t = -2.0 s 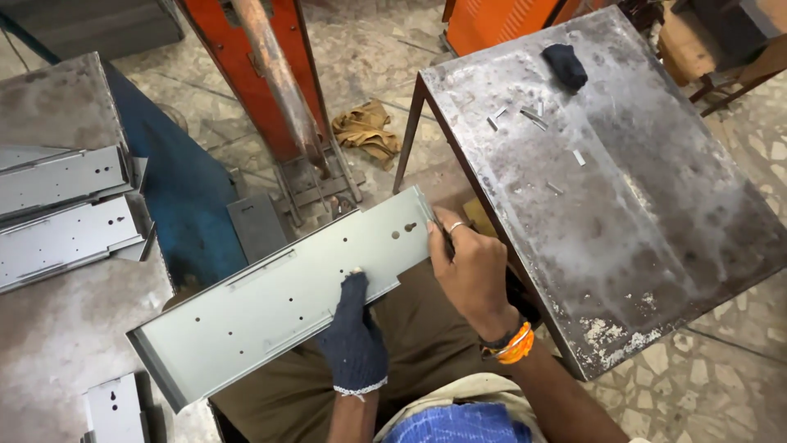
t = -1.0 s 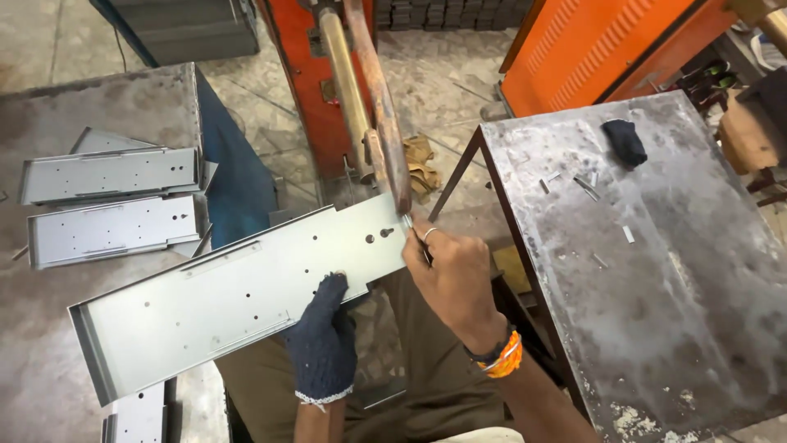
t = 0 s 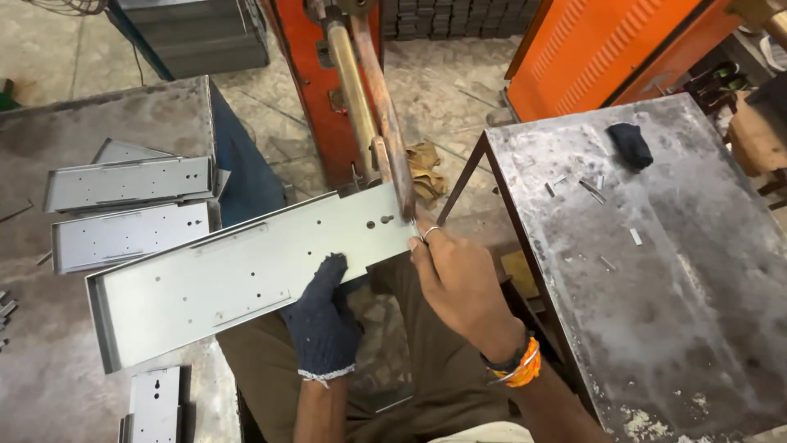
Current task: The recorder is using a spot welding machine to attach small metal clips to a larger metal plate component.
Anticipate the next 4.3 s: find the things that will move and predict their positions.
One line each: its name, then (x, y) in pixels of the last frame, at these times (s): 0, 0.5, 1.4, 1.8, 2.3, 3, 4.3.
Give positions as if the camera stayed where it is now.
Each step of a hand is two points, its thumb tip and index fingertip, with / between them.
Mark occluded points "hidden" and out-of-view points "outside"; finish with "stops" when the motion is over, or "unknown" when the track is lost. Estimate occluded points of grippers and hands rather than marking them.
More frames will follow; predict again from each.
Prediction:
grey perforated metal plate: (252, 276) (269, 262) outside outside outside outside hidden
flat metal strip tool: (419, 237) (367, 285) (286, 360) (235, 305) (267, 292) (318, 300) (157, 208)
left hand: (336, 298)/(339, 261) (336, 297)/(340, 267) (160, 413)/(167, 401) (175, 326)/(174, 324) (154, 245)/(163, 254) (166, 246)/(170, 251) (152, 266)/(162, 264)
right hand: (415, 242)/(416, 225) (417, 252)/(430, 263) (302, 363)/(307, 357) (249, 311)/(247, 311) (275, 292)/(275, 296) (329, 303)/(328, 306) (159, 214)/(173, 202)

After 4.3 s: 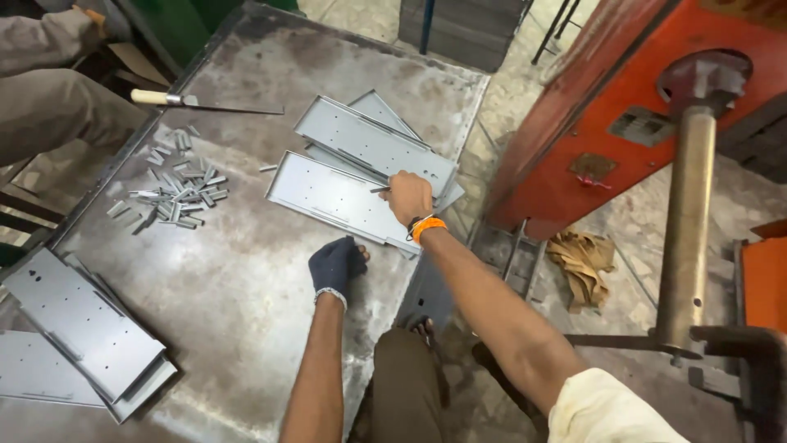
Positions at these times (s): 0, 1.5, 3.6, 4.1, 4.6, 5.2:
grey perforated metal plate: (342, 201) (421, 323) hidden hidden hidden outside
flat metal strip tool: (381, 190) hidden hidden hidden outside outside
left hand: (349, 239)/(355, 241) (428, 341)/(424, 329) unknown
right hand: (380, 196)/(396, 192) (561, 377)/(566, 374) outside outside outside outside

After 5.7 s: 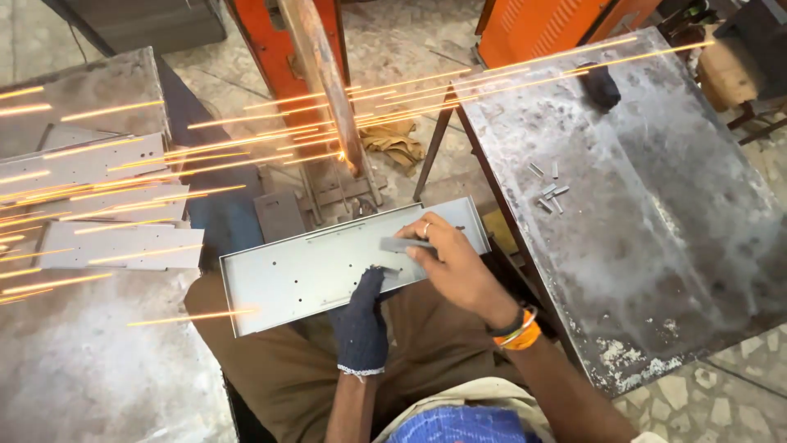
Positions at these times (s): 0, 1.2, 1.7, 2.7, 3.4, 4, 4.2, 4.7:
grey perforated metal plate: (350, 266) (341, 272) (313, 279) (214, 266) (213, 256) (208, 242) (205, 238) (211, 224)
flat metal strip tool: (403, 246) (431, 239) (466, 229) (387, 201) (386, 205) (379, 186) (378, 191) (384, 198)
small metal clip: (389, 271) (413, 227) (452, 204) (374, 181) (373, 184) (370, 175) (371, 183) (374, 189)
left hand: (367, 307)/(378, 272) (366, 311)/(374, 274) (344, 315)/(344, 287) (311, 283)/(306, 251) (306, 277)/(306, 247) (311, 271)/(298, 231) (297, 252)/(292, 227) (293, 249)/(292, 221)
right hand: (407, 255)/(396, 240) (425, 247)/(423, 240) (457, 223)/(464, 199) (379, 197)/(379, 177) (374, 200)/(378, 186) (369, 192)/(376, 174) (373, 198)/(375, 183) (373, 200)/(373, 180)

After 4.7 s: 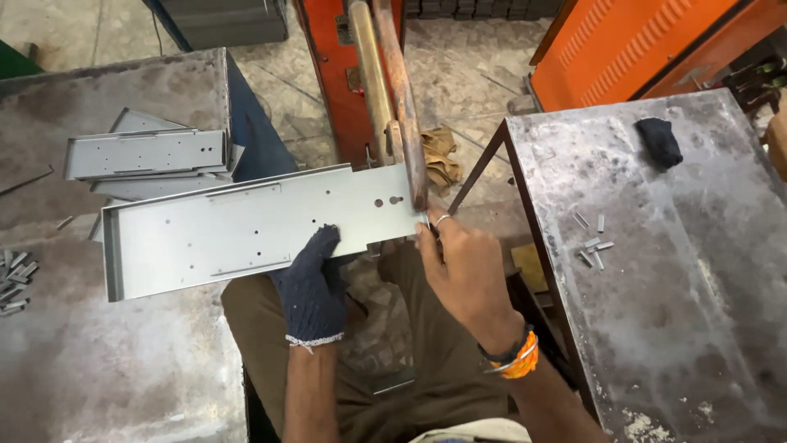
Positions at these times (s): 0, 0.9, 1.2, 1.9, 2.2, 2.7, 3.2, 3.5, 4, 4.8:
grey perforated metal plate: (261, 231) (163, 386) outside (126, 403) stops
grey perforated metal plate: (150, 226) (150, 226) (150, 226) (150, 226) (154, 231) (142, 270) (378, 271) (450, 282) (442, 276) (418, 292)
flat metal strip tool: (430, 226) (302, 327) (264, 357) (297, 295) (340, 286) (369, 260) (549, 264) (612, 272) (594, 260) (482, 282)
small metal clip: hidden hidden hidden hidden hidden hidden hidden hidden (563, 255) (457, 290)
left hand: (328, 260)/(332, 233) (256, 341)/(246, 323) (200, 397)/(188, 399) (183, 258)/(191, 267) (190, 249)/(188, 260) (193, 298)/(188, 283) (376, 277)/(379, 267) (425, 318)/(437, 293) (447, 289)/(446, 272) (422, 326)/(446, 297)
right hand: (420, 227)/(422, 206) (326, 282)/(340, 283) (277, 368)/(287, 363) (308, 304)/(318, 305) (352, 297)/(352, 296) (379, 270)/(381, 277) (545, 280)/(545, 274) (598, 273)/(606, 268) (572, 261)/(568, 264) (505, 285)/(500, 277)

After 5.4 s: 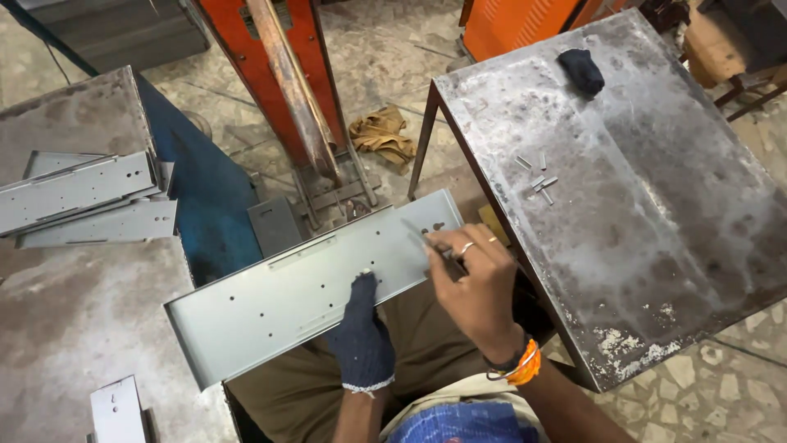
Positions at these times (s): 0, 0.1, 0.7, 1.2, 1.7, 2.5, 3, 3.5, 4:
grey perforated metal plate: (314, 289) (308, 292) (266, 297) (208, 292) (195, 276) (189, 256) (187, 249) (192, 262) outside
flat metal strip tool: (421, 235) (423, 230) (426, 222) (376, 212) (364, 203) (355, 185) (357, 197) (358, 212) (273, 323)
small metal clip: (413, 240) (415, 230) (414, 202) (359, 188) (350, 186) (347, 176) (349, 190) hidden hidden
left hand: (366, 316)/(370, 278) (365, 316)/(366, 281) (326, 316)/(320, 284) (315, 296)/(308, 272) (301, 287)/(295, 251) (288, 265)/(287, 233) (285, 264)/(282, 231) (287, 274)/(286, 245) (189, 384)/(182, 387)
right hand: (427, 249)/(427, 241) (436, 241)/(440, 234) (421, 226)/(422, 205) (369, 210)/(371, 190) (351, 198)/(361, 202) (349, 194)/(353, 177) (352, 205)/(353, 185) (349, 216)/(348, 195) (289, 332)/(304, 324)

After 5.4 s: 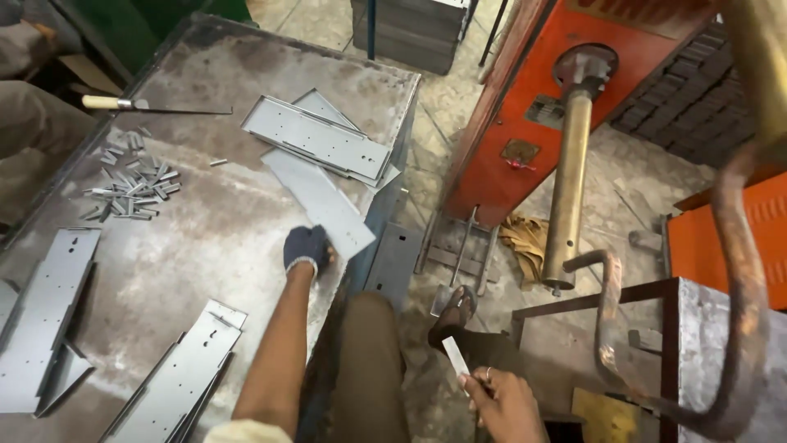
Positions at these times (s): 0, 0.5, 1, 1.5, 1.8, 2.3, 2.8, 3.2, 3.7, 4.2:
grey perforated metal plate: (318, 202) (284, 326) (295, 342) (474, 404) (544, 432) outside outside outside outside outside
flat metal strip tool: (456, 359) (463, 388) (498, 398) outside outside outside outside outside outside outside
left hand: (322, 225)/(324, 245) (297, 347)/(289, 355) (311, 347)/(312, 328) (454, 389)/(460, 379) (486, 441)/(516, 421) outside outside outside outside outside
right hand: (463, 378)/(467, 392) (470, 410)/(471, 422) (505, 418)/(500, 417) outside outside outside outside outside outside outside

